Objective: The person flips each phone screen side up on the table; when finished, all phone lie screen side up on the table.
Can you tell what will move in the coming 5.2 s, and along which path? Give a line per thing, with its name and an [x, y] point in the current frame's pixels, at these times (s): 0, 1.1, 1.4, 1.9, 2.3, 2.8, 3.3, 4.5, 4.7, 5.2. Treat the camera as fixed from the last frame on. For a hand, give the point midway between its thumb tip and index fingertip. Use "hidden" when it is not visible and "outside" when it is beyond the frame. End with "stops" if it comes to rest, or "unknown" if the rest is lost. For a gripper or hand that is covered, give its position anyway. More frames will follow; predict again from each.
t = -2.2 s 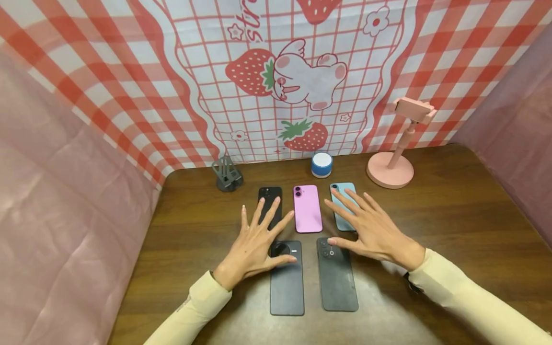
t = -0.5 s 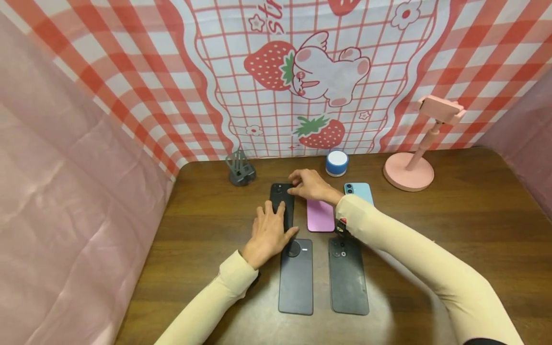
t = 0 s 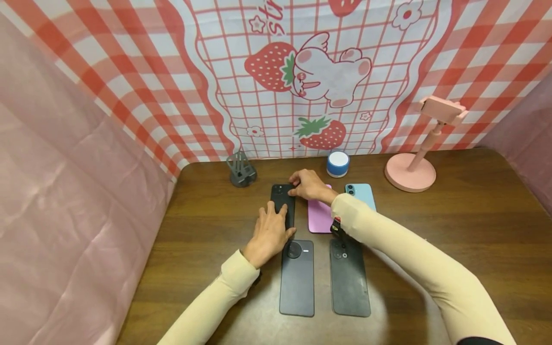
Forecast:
left hand: [291, 216] [290, 216] [288, 215] [284, 212] [282, 210] [274, 208] [271, 209] [274, 212] stops

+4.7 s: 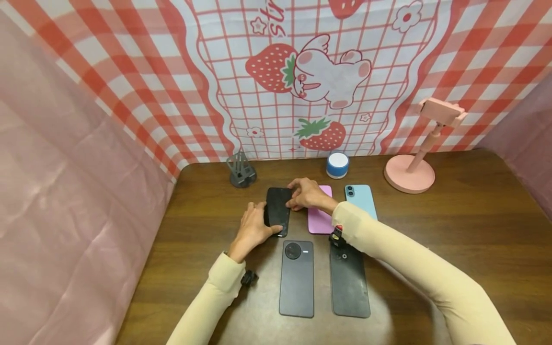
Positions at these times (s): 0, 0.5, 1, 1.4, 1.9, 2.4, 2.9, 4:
left hand: [274, 214] [277, 213] [286, 208] [310, 210] [325, 217] [331, 220] stops
right hand: [287, 196] [289, 194] [303, 186] [316, 186] [325, 187] stops

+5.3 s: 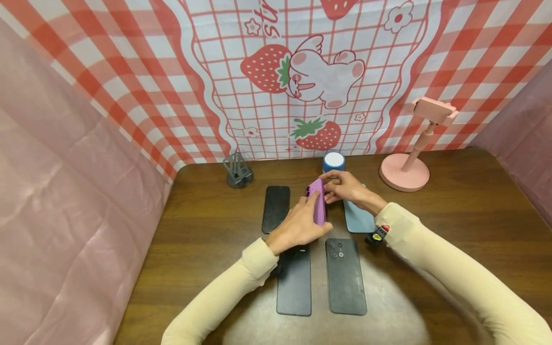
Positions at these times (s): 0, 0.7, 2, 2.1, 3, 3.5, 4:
left hand: [324, 206] [314, 204] [306, 214] [307, 215] [307, 214] [312, 211] [335, 211]
right hand: [322, 183] [319, 192] [323, 195] [323, 195] [323, 196] [325, 194] [337, 191]

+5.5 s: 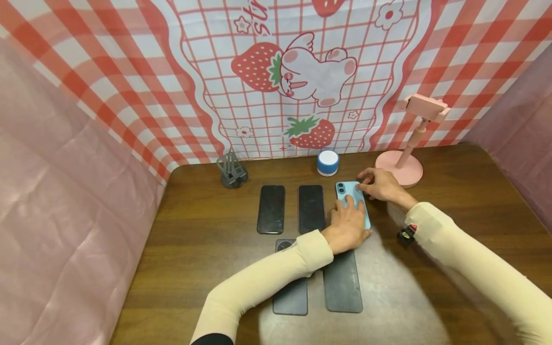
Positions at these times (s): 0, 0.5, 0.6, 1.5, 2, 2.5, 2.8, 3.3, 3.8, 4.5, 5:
left hand: [366, 216] [367, 217] [368, 217] [367, 215] [368, 216] [369, 215] [369, 214] [366, 207] [359, 204] [344, 206] [342, 211]

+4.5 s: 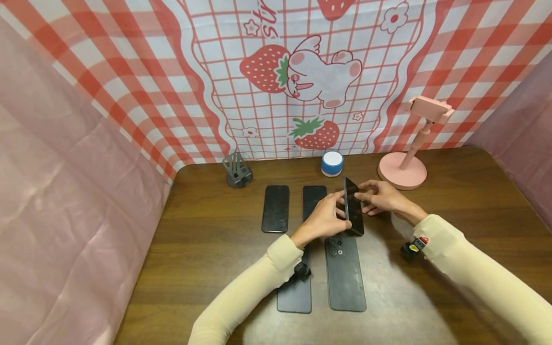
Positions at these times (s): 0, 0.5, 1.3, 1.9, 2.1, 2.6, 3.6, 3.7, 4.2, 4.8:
left hand: [348, 206] [346, 211] [346, 215] [347, 217] [347, 213] [348, 216] [304, 251] [303, 255] [308, 276] [310, 290]
right hand: [356, 191] [357, 193] [361, 195] [361, 195] [361, 195] [360, 194] [321, 226] [318, 229] [307, 241] [304, 245]

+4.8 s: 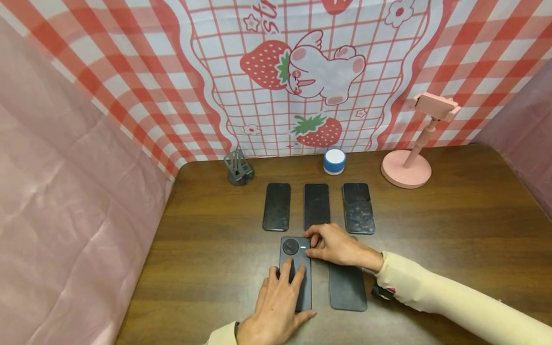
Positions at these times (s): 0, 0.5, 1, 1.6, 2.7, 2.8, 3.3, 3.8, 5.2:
left hand: [311, 289] [309, 288] [309, 287] [309, 285] [301, 273] [301, 273] [296, 265] [288, 257] [280, 261]

